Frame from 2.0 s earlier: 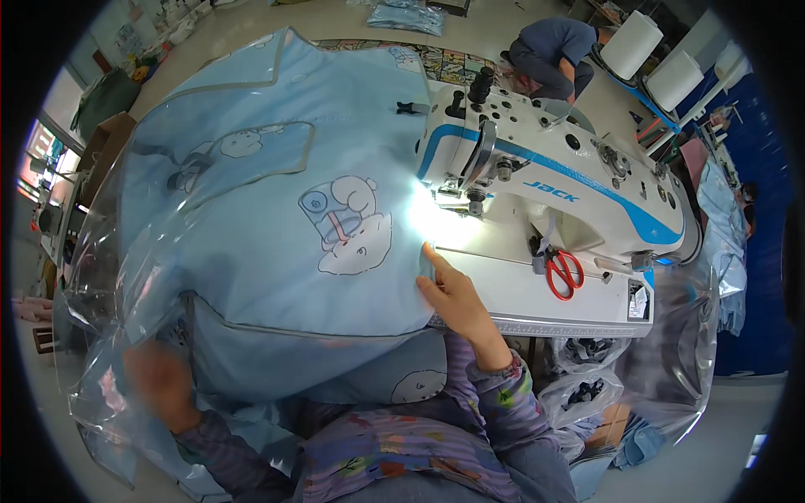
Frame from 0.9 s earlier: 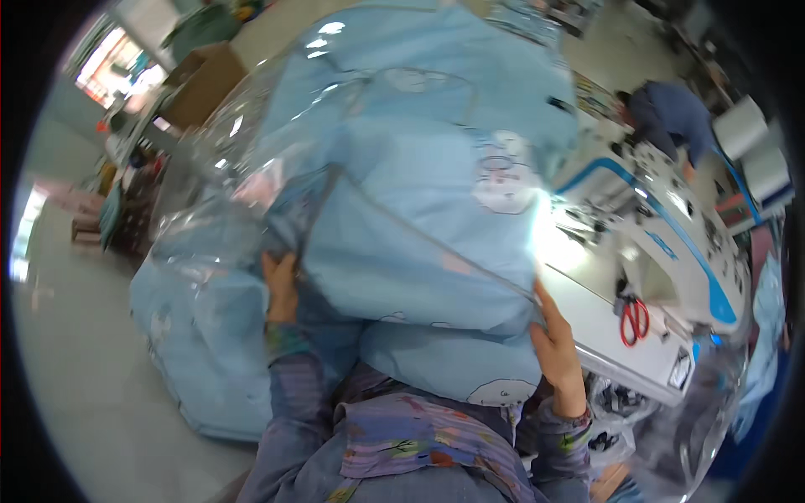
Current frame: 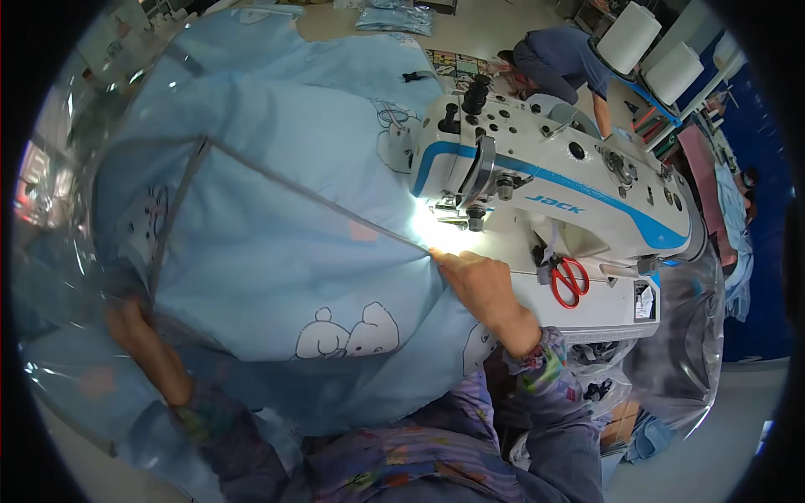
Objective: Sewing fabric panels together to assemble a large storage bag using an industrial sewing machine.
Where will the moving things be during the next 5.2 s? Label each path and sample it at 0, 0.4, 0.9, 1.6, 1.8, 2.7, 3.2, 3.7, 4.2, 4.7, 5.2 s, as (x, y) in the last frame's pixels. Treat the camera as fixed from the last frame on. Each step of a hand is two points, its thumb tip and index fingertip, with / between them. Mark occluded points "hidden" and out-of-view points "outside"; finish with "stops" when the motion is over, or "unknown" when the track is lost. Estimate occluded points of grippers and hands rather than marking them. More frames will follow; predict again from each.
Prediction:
large light-blue puppy-print fabric bag body: (270, 226) (295, 230) (272, 218) (266, 217) (263, 212) (250, 196) (250, 203) (250, 220) (259, 253) (296, 251) (293, 269)
left hand: (126, 297)/(127, 290) (303, 159)/(293, 134) (417, 248)/(420, 231) (424, 357)/(444, 331) (379, 334)/(398, 315) (364, 251)/(377, 241) (407, 273)/(403, 263) (408, 274)/(418, 244) (427, 258)/(427, 233) (249, 216)/(241, 197) (223, 243)/(224, 227)
right hand: (446, 269)/(436, 250) (454, 256)/(437, 238) (458, 251)/(441, 235) (452, 249)/(443, 235) (449, 250)/(440, 236) (452, 252)/(437, 233) (398, 344)/(396, 335) (313, 397)/(308, 388) (403, 396)/(391, 395) (369, 411)/(372, 403) (561, 475)/(562, 476)

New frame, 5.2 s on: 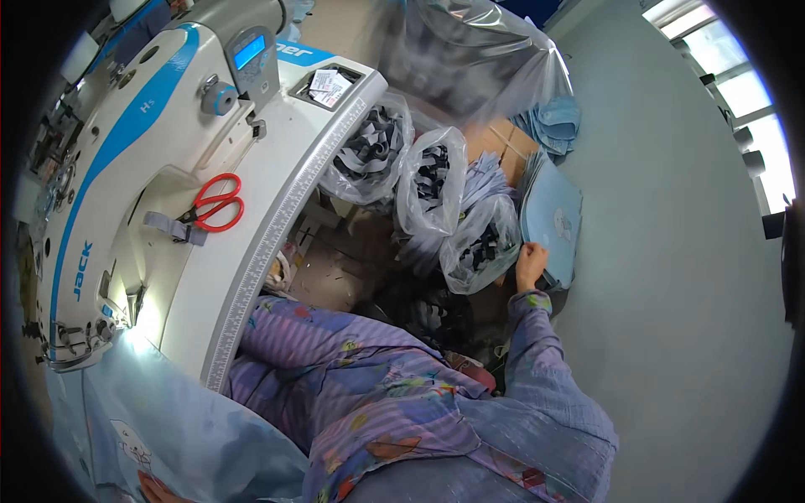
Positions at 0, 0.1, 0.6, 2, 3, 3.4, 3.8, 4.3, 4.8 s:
large light-blue puppy-print fabric bag body: (176, 434) (174, 437) (171, 433) (90, 430) (102, 475) (103, 471) (102, 464) (95, 426) (86, 431)
light-blue flap panel with grey trim: (553, 220) (554, 218) (574, 206) (131, 477) (154, 486) (160, 478) (165, 468) (169, 448) (174, 442)
left hand: (147, 480)/(140, 472) (140, 478)/(133, 467) (126, 448)/(121, 431) (165, 362)/(152, 349) (175, 356)/(153, 346) (172, 352)/(149, 345) (165, 344)/(143, 338) (158, 340)/(135, 336) (162, 363)/(148, 351)
right hand: (521, 245)/(524, 244) (528, 241)/(534, 237) (602, 211)/(600, 223) (253, 407)/(219, 388) (171, 334)/(154, 337) (169, 328)/(155, 331) (163, 318)/(155, 321) (199, 354)/(190, 349) (381, 162)/(385, 157)

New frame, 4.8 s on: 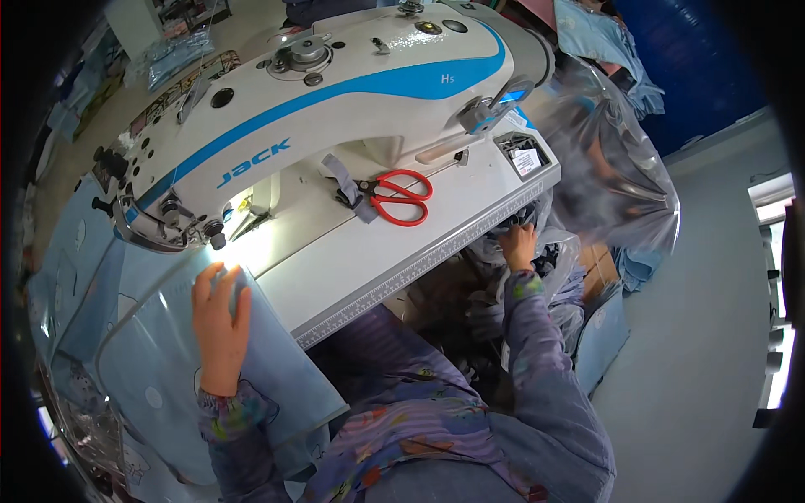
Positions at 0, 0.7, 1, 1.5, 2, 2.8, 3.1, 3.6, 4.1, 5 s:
large light-blue puppy-print fabric bag body: (94, 296) (93, 308) (92, 317) (90, 326) (87, 326) (78, 351) (81, 349) (72, 333) (71, 322) (168, 402)
light-blue flap panel with grey trim: (201, 371) (189, 372) (190, 373) (192, 376) (188, 366) (175, 358) (183, 362) (168, 353) (156, 334) (122, 301)
long grey webbing strap: (516, 226) (272, 337) (170, 310) (183, 323) (178, 315) (169, 319) stops
left hand: (238, 292)/(229, 271) (264, 340)/(258, 338) (216, 277)/(211, 266) (244, 279)/(237, 258) (240, 268)/(233, 250) (189, 448)/(185, 435) (175, 448)/(172, 435) (150, 463)/(144, 452) (119, 424)/(110, 411) (99, 391)/(91, 382)
right hand: (507, 230)/(512, 229) (318, 322)/(323, 318) (249, 244)/(264, 240) (262, 246)/(263, 239) (265, 250)/(262, 242) (282, 331)/(240, 315) (284, 335)/(253, 318) (273, 324)/(249, 306) (279, 318)/(247, 297) (269, 291)/(233, 284)

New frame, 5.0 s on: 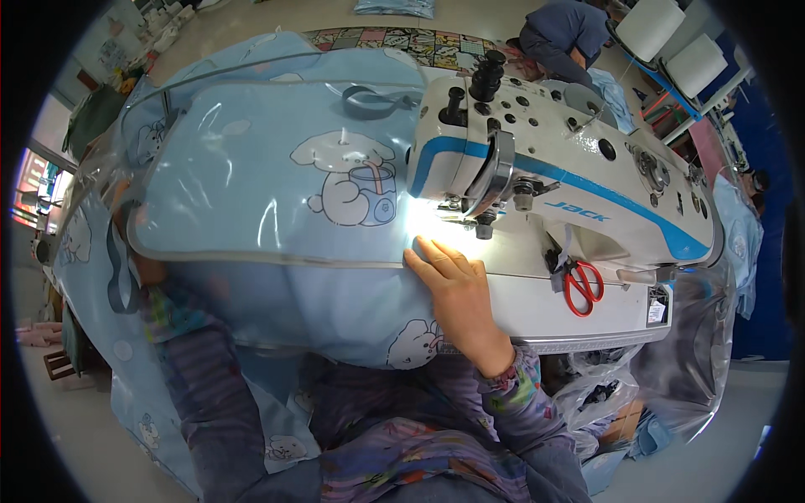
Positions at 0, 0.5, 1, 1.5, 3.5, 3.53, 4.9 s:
large light-blue puppy-print fabric bag body: (226, 289) (177, 281) (212, 286) (229, 275) (254, 247) (252, 247) (240, 241)
light-blue flap panel with grey trim: (283, 176) (260, 170) (279, 174) (297, 171) (304, 143) (303, 143) (299, 157)
long grey webbing strap: (365, 101) (360, 97) (307, 97) stops
left hand: (150, 218)/(148, 204) (307, 92)/(307, 76) (418, 245)/(413, 237) (419, 242)/(428, 230) (343, 334)/(368, 309) (328, 329)/(352, 301) (400, 276)/(407, 259)
right hand: (438, 282)/(412, 253) (443, 276)/(418, 248) (441, 263)/(441, 234) (439, 233)/(456, 235) (449, 250)/(441, 239) (449, 249)/(441, 239) (447, 303)/(432, 278)

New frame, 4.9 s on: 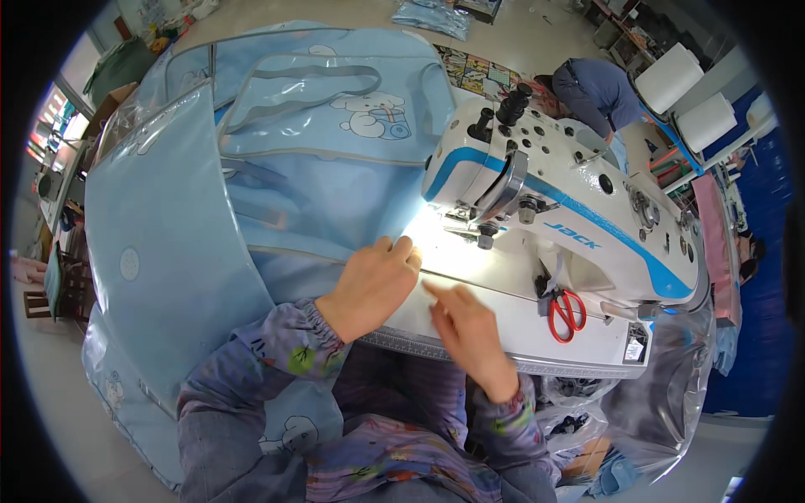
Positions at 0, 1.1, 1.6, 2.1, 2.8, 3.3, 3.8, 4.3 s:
large light-blue puppy-print fabric bag body: (252, 214) (263, 272) (258, 261) (259, 243) (270, 221) (270, 216) (251, 268) (265, 252)
left hand: (398, 276)/(407, 261) (412, 329)/(429, 295) (411, 319)/(427, 288) (424, 280)/(429, 265) (413, 244)/(416, 239) (410, 248)/(424, 225) (181, 371)/(155, 342) (237, 298)/(227, 297)
right hand: (438, 308)/(428, 282) (457, 310)/(456, 279) (445, 290)/(446, 256) (451, 257)/(439, 230) (449, 275)/(446, 251) (402, 329)/(413, 279) (370, 399)/(375, 360) (411, 372)/(416, 332)

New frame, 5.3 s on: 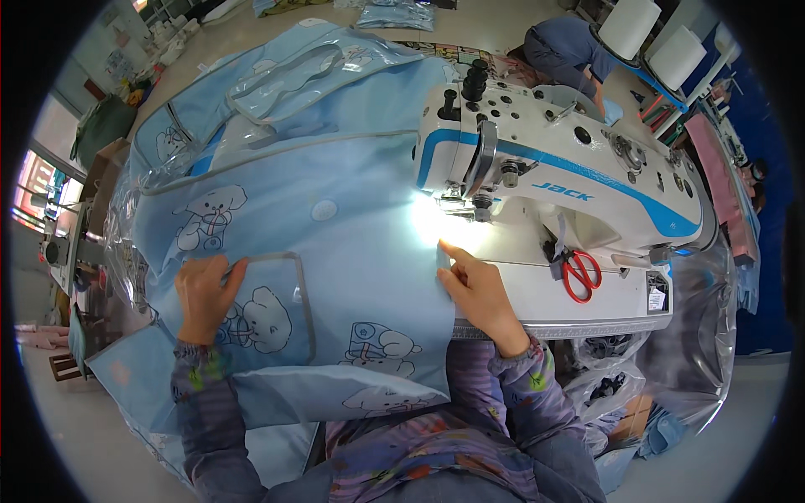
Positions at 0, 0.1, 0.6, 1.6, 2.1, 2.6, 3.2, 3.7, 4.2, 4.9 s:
large light-blue puppy-print fabric bag body: (289, 226) (290, 224) (290, 217) (297, 209) (298, 232) stops
short grey strap with black buckle: (555, 255) (555, 255) (555, 255) (555, 255) (554, 245) (486, 265) (475, 274) (473, 283) (478, 277) (454, 281)
left hand: (240, 263)/(221, 279) (240, 256)/(220, 272) (245, 187)/(221, 198) (341, 297)/(357, 263) (325, 302)/(335, 286) (478, 289)/(484, 275) (464, 291)/(464, 289) (460, 289)/(469, 275) (462, 292)/(461, 290) (449, 281)/(443, 279)
right hand: (443, 273)/(444, 242) (443, 277)/(444, 244) (437, 326)/(444, 281) (395, 361)/(391, 337) (555, 250)/(565, 235) (492, 264)/(490, 268) (492, 264)/(495, 260) (467, 287)/(478, 289) (472, 279)/(485, 267) (464, 276)/(466, 278)

